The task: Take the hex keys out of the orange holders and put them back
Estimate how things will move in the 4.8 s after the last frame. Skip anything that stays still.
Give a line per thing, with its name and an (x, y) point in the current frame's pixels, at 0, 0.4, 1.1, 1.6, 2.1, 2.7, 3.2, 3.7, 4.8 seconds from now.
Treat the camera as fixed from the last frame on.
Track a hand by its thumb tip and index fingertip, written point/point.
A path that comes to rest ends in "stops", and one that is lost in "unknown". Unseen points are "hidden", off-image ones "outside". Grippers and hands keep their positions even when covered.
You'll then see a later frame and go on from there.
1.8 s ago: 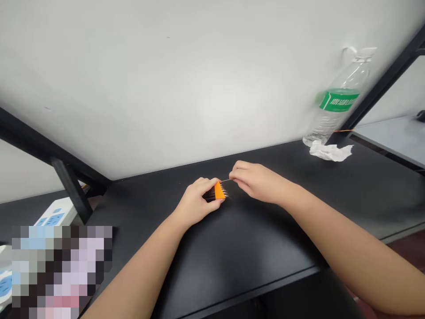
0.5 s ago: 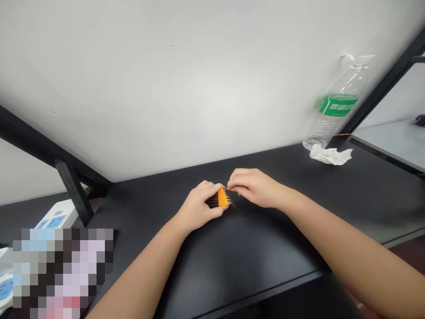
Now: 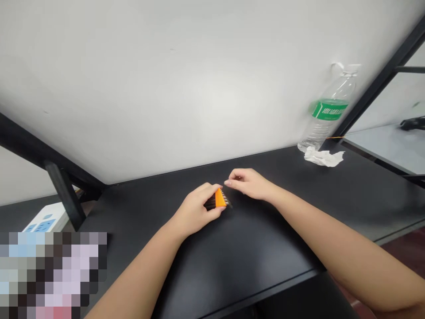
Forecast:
orange hex key holder with keys: (220, 198) (207, 189) (199, 181) stops
darker orange hex key holder: hidden (243, 178) (220, 197) (215, 198) (212, 198) (213, 193) (209, 196) (213, 192) (210, 189)
largest silver hex key: hidden hidden (220, 203) (228, 198) (223, 214) (218, 211) stops
large silver hex key: hidden hidden hidden hidden hidden hidden (215, 194) (217, 189) (218, 209)
left hand: (222, 206)/(223, 194) (209, 193)/(207, 179) (221, 206)/(219, 192) (217, 206)/(215, 193) (215, 205)/(212, 195) (215, 198)/(217, 184) (215, 197)/(220, 180) (214, 193)/(215, 197) (210, 191)/(210, 185)
right hand: (227, 183)/(233, 185) (245, 181)/(242, 178) (229, 204)/(230, 200) (239, 198)/(236, 195) (236, 207)/(236, 208) (220, 194)/(223, 191) (223, 199)/(223, 202) (229, 190)/(229, 196) (228, 207)/(226, 207)

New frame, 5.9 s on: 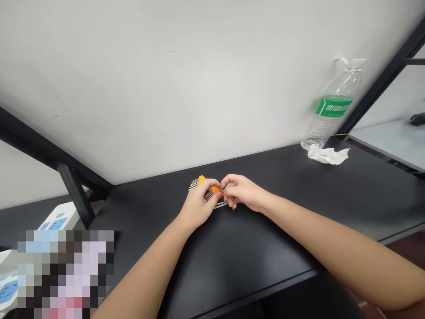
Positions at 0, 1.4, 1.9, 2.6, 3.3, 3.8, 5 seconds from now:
medium-small silver hex key: hidden hidden hidden (231, 189) (223, 202) stops
small silver hex key: hidden hidden hidden hidden hidden (224, 183) (225, 200)
left hand: (219, 193)/(221, 187) (212, 190)/(216, 184) (218, 193)/(221, 189) (212, 189)/(214, 182) (219, 190)/(220, 185) stops
right hand: (226, 196)/(222, 189) (229, 204)/(230, 203) (226, 194)/(222, 189) (240, 188)/(235, 187) (222, 191)/(221, 187) (234, 186)/(230, 184) unknown

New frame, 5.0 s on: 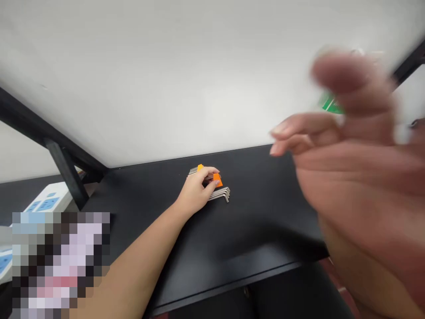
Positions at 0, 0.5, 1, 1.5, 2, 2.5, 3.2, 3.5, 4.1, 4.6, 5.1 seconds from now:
darker orange hex key holder: (217, 180) (218, 181) (216, 181) (218, 181) (217, 181) (215, 180) (212, 178) (212, 178) (214, 180) (210, 176) (209, 174)
thin silver hex key: hidden hidden hidden hidden (221, 177) (223, 173) (223, 187) (223, 188) (223, 189) hidden hidden
tiny silver hex key: hidden hidden hidden hidden hidden hidden (214, 172) (214, 172) (222, 173) (224, 188) hidden
left hand: (217, 181)/(218, 173) (218, 180)/(218, 172) (219, 183)/(221, 175) (220, 182)/(222, 177) (220, 182)/(220, 178) (215, 183)/(217, 179) (214, 180)/(213, 176) (213, 180)/(213, 175) (215, 182)/(218, 178) (210, 178)/(211, 170) (209, 176)/(209, 166)

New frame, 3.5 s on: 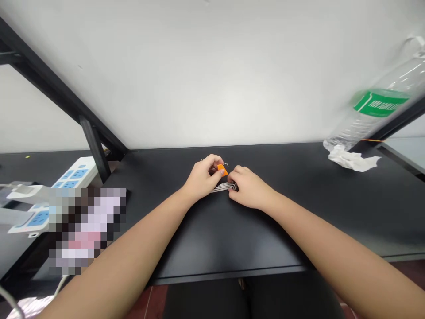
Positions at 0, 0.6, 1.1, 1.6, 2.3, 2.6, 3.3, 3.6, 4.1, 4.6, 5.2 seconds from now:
darker orange hex key holder: (222, 170) (224, 172) (220, 168) (219, 166) (217, 163) (219, 163) (227, 172) (224, 170) (222, 167) (221, 167) (228, 173)
largest silver hex key: (223, 190) (223, 190) (223, 190) (223, 190) (235, 171) (234, 166) (224, 177) (222, 176) (221, 173) (219, 171) hidden
large silver hex key: (224, 188) (224, 188) (224, 188) (224, 188) (224, 188) (224, 188) (224, 188) (224, 188) (238, 168) (236, 168) (233, 174)
tiny silver hex key: (224, 164) (232, 167) (232, 182) hidden hidden hidden hidden hidden hidden hidden hidden
left hand: (223, 172)/(223, 167) (224, 174)/(228, 171) (220, 169)/(222, 162) (219, 168)/(220, 158) (219, 163)/(219, 159) (223, 162)/(220, 160) (230, 173)/(227, 169) (227, 170)/(227, 161) (226, 167)/(223, 160) (225, 167)/(224, 159) (230, 175)/(229, 167)
right hand: (232, 191)/(231, 189) (238, 172)/(234, 167) (242, 181)/(236, 183) (237, 185)/(234, 184) (246, 172)/(243, 175) (246, 166)/(241, 170) (237, 177)/(234, 173) (246, 178)/(245, 181) (249, 173)/(247, 176) (247, 170)/(242, 176) (239, 176)/(236, 177)

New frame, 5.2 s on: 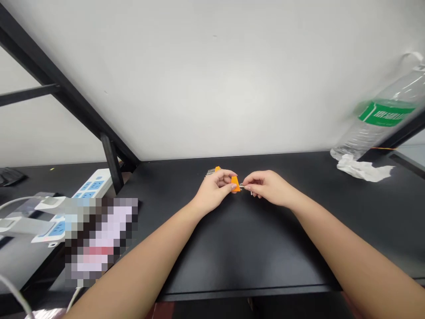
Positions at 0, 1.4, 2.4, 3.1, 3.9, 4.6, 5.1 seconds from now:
left hand: (238, 185)/(236, 177) (236, 185)/(240, 174) (231, 188)/(232, 166) (230, 187)/(233, 164) (229, 184)/(230, 167) (232, 191)/(241, 175) (239, 199)/(247, 179)
right hand: (246, 187)/(243, 188) (242, 183)/(239, 183) (236, 184)/(237, 185) (233, 185)/(233, 186) (257, 193)/(255, 194) (251, 187)/(249, 189) (251, 189)/(250, 189)

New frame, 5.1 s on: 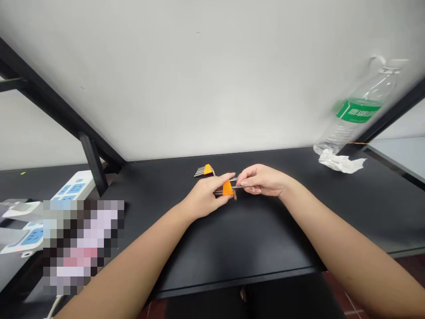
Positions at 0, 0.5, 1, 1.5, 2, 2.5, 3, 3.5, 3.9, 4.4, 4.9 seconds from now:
darker orange hex key holder: (227, 188) (224, 184) (220, 182) (219, 180) (222, 181) (225, 187) (224, 186) (223, 184) (220, 180) stops
medium silver hex key: (234, 187) (226, 181) hidden hidden hidden hidden hidden hidden hidden hidden hidden
medium-small silver hex key: hidden hidden hidden (238, 179) (233, 181) (232, 183) (227, 180) (226, 181) (225, 181) hidden hidden
left hand: (228, 195)/(235, 176) (223, 188)/(230, 170) (220, 187)/(226, 167) (219, 185)/(224, 165) (221, 187)/(227, 167) (225, 191)/(231, 173) (222, 190)/(229, 176) (223, 190)/(229, 176) (221, 187)/(224, 170) (219, 186)/(223, 166) (220, 189)/(223, 174)
right hand: (239, 185)/(238, 185) (225, 176)/(232, 182) (245, 180)/(242, 183) (248, 181)/(247, 185) (244, 189)/(237, 188) (235, 181)/(238, 182) (225, 174)/(231, 178) (225, 182)/(230, 184) (225, 180)/(230, 182) (230, 177)/(232, 179) (248, 189)/(248, 190)

